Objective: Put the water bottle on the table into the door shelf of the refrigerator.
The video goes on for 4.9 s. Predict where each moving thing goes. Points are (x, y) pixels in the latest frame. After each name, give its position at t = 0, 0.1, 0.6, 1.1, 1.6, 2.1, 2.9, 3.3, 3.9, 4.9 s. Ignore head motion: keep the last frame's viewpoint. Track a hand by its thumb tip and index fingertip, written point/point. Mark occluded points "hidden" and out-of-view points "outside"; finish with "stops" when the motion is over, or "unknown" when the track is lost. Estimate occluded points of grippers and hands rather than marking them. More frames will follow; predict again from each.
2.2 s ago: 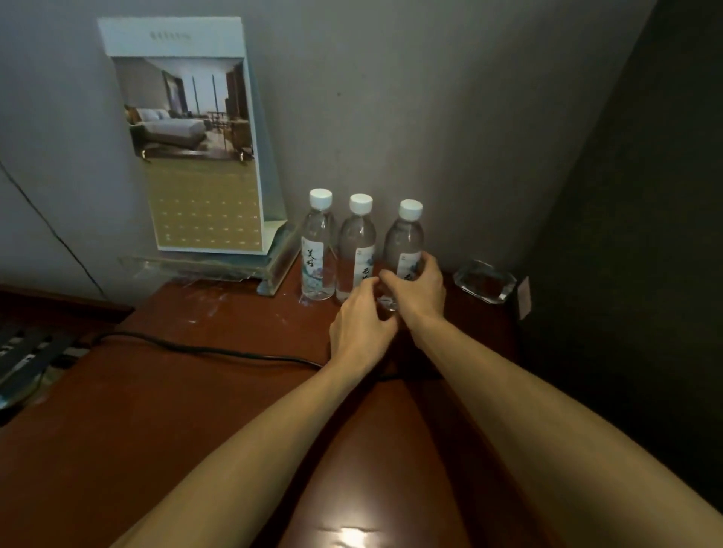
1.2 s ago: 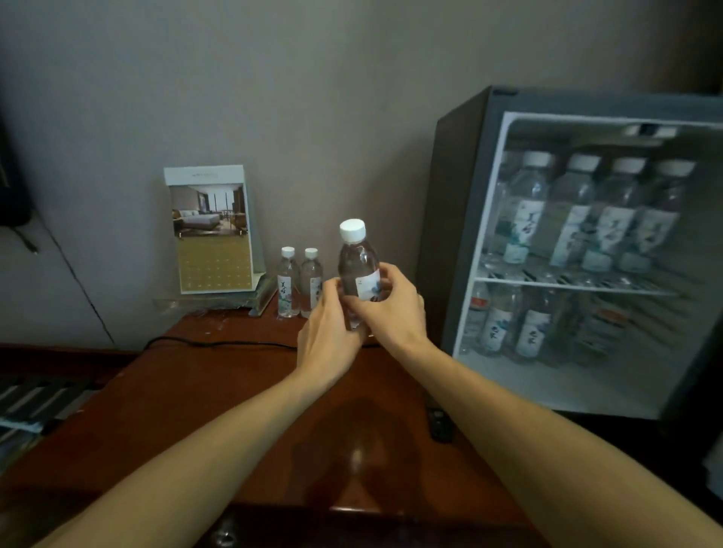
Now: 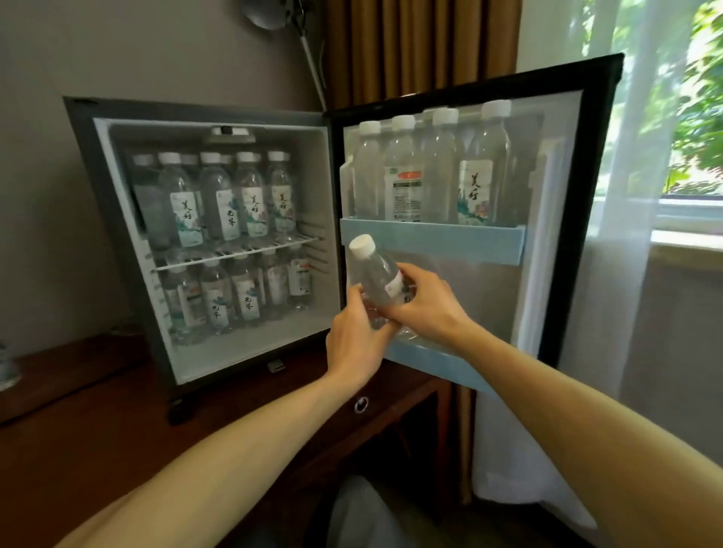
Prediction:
clear water bottle with white cap: (383, 284) (388, 292) (406, 296) stops
clear water bottle with white cap: outside outside outside outside outside outside outside outside outside (263, 276)
left hand: (403, 314)/(375, 290) (409, 320)/(379, 295) (408, 324)/(384, 295) (398, 325)/(378, 314) (229, 322)/(212, 321) outside outside outside outside (300, 307)/(268, 285)
right hand: (371, 301)/(379, 278) (387, 314)/(391, 294) (391, 317)/(405, 309) (385, 311)/(428, 295) (224, 316)/(243, 315) outside/(3, 366) outside/(2, 341) outside outside (258, 299)/(274, 258)

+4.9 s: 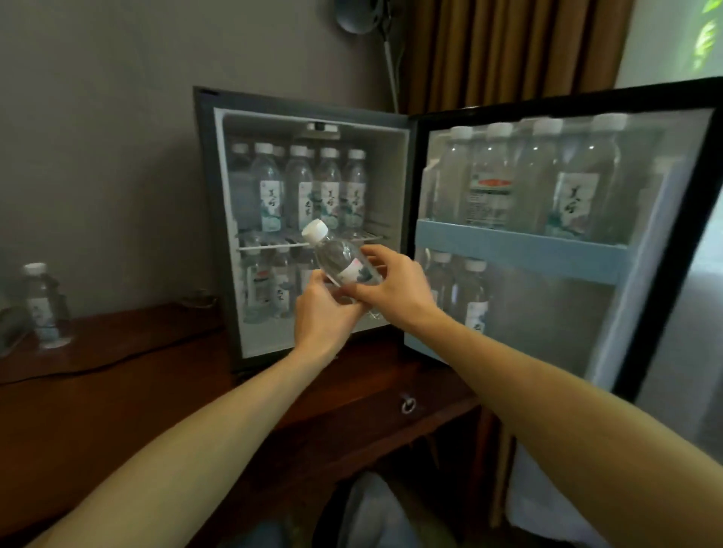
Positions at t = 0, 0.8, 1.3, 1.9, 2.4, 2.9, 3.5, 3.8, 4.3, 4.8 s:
clear water bottle with white cap: (345, 266) (479, 297) (515, 322) (510, 315) stops
clear water bottle with white cap: (46, 305) (46, 305) (46, 305) (46, 305) (46, 305) (46, 305) (46, 305) (46, 305) (48, 308) (67, 289)
left hand: (375, 300)/(346, 275) (500, 326)/(471, 313) (527, 342)/(495, 324) (507, 339)/(480, 321) (413, 326)/(397, 316) (193, 348)/(180, 331) (37, 347)/(2, 340) (51, 337)/(20, 323) (45, 333)/(37, 321) (79, 315)/(65, 298)
right hand: (339, 286)/(355, 250) (471, 316)/(488, 281) (503, 337)/(525, 316) (495, 330)/(514, 329) (412, 322)/(424, 316) (181, 337)/(185, 327) (65, 321)/(87, 304) (42, 319)/(69, 302) (26, 322)/(51, 305) (54, 312)/(73, 280)

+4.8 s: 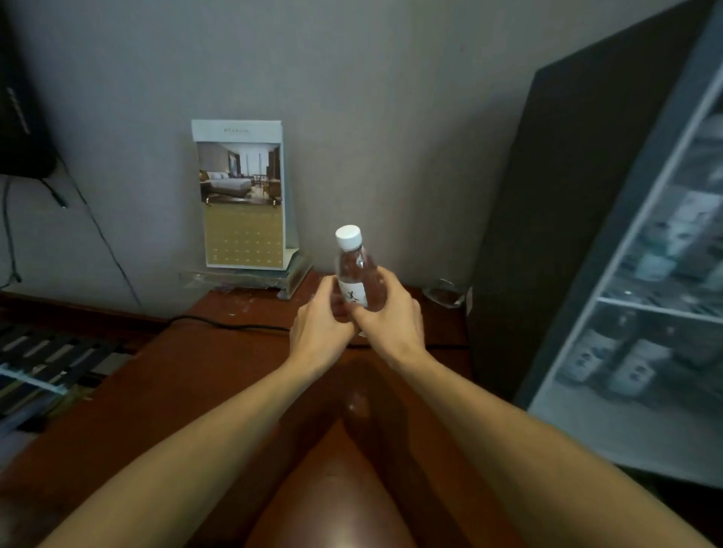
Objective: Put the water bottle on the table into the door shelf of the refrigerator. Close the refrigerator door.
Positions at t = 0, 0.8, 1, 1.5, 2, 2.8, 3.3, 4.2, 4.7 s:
clear water bottle with white cap: (359, 279) outside outside hidden hidden hidden hidden hidden hidden
left hand: (365, 319)/(355, 289) outside outside unknown
right hand: (344, 304)/(365, 270) outside outside unknown

